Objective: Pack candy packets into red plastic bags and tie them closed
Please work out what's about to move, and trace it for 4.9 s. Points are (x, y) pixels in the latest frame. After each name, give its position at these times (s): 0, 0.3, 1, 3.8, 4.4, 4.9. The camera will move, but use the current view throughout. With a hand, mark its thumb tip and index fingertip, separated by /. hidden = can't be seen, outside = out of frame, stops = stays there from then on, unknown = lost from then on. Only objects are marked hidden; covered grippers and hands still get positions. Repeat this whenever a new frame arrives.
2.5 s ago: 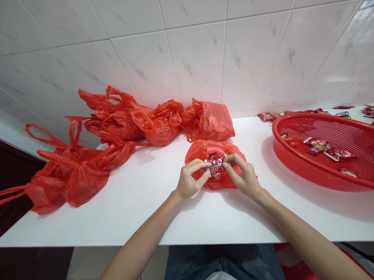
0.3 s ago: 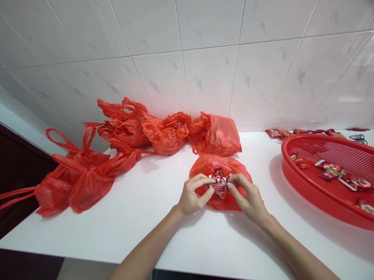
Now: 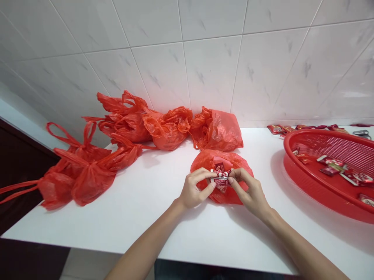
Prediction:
right hand: (230, 177)/(230, 182) (231, 176)/(232, 180) (231, 176)/(231, 179) (276, 244)/(264, 238) (232, 178)/(233, 174) (231, 182)/(232, 179)

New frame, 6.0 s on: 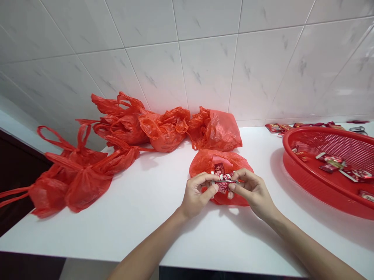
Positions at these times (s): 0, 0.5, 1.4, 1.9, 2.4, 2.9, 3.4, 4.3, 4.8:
white and red candy packet with heart pattern: hidden hidden (220, 182) (220, 182) (220, 182) (220, 180) (221, 173) (225, 178) (224, 182)
left hand: (218, 186)/(221, 182) (216, 182)/(219, 180) (214, 193)/(214, 180) (206, 188)/(209, 181) (207, 186)/(210, 177) (218, 184)/(218, 175) (215, 173)/(213, 167) (222, 183)/(220, 174) (226, 183)/(224, 188)
right hand: (229, 184)/(233, 184) (234, 177)/(237, 178) (220, 197)/(217, 178) (231, 187)/(225, 186) (226, 187)/(226, 190) (227, 183)/(224, 182) (229, 178)/(225, 172) (229, 177)/(232, 186) (228, 180)/(232, 190)

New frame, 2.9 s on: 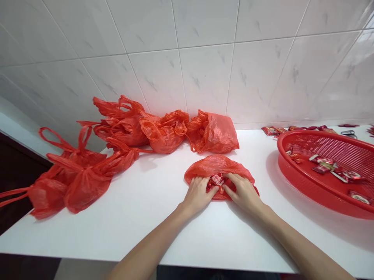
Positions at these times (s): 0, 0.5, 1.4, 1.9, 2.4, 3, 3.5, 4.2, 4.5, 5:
white and red candy packet with heart pattern: (217, 180) (218, 174) (221, 178) (220, 182) (219, 180) (220, 179) (218, 180) (216, 178) (217, 179) (213, 167)
left hand: (215, 185)/(215, 176) (212, 174)/(211, 169) (219, 184)/(217, 175) (222, 184)/(221, 188) (221, 181)/(219, 188) (220, 185)/(217, 173) (221, 186)/(217, 174) (213, 178)/(206, 167) (213, 178)/(207, 167) (206, 177)/(205, 164)
right hand: (224, 184)/(221, 183) (226, 179)/(222, 174) (225, 177)/(228, 187) (224, 180)/(229, 191) (222, 183)/(228, 193) (230, 182)/(223, 181) (230, 181)/(226, 171) (220, 190)/(224, 192) (219, 193)/(220, 192) (223, 181)/(222, 174)

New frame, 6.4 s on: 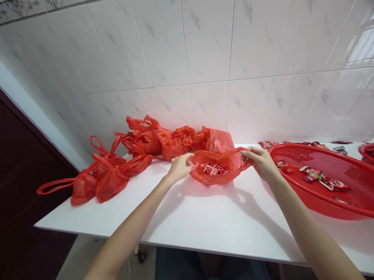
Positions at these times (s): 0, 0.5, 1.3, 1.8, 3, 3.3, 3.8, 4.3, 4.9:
red plastic bag: (216, 166) (221, 179) (223, 182) (226, 171) (219, 151) (219, 155) (215, 173) (216, 180) (215, 175)
left hand: (191, 169)/(195, 158) (191, 145)/(191, 137) (218, 191)/(225, 162) (206, 169)/(211, 157) (217, 118)/(218, 122) (215, 119)/(217, 126) (229, 136)/(225, 144) (219, 144)/(219, 143) (213, 152)/(219, 150)
right hand: (239, 153)/(244, 159) (238, 130)/(238, 127) (235, 132)/(240, 140) (236, 135)/(237, 140) (217, 139)/(218, 135) (224, 131)/(222, 140) (215, 150)/(216, 155) (215, 143)/(216, 149) (215, 145)/(220, 152)

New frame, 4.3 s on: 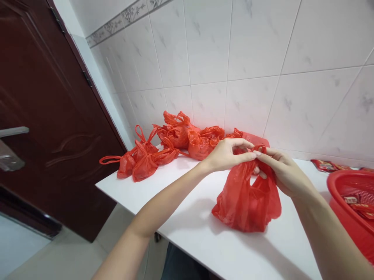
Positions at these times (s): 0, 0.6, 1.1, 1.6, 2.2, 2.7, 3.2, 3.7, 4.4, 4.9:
red plastic bag: (248, 198) (246, 197) (251, 195) (250, 198) (249, 195) (241, 194) (235, 188) (244, 190) (241, 210) (158, 142)
left hand: (257, 153)/(256, 151) (247, 161)/(256, 160) (246, 168)/(259, 161) (249, 166)/(247, 151) (244, 156)/(242, 150) (231, 153)/(225, 149) (222, 158)/(216, 155) (252, 144)/(248, 141) (248, 180)/(239, 190) (150, 116)/(156, 124)
right hand: (252, 150)/(251, 158) (251, 153)/(256, 162) (253, 151)/(253, 159) (247, 162)/(249, 165) (252, 161)/(252, 162) (260, 174)/(263, 179) (269, 191)/(277, 198) (255, 156)/(259, 158) (255, 157)/(261, 159) (260, 158)/(257, 159)

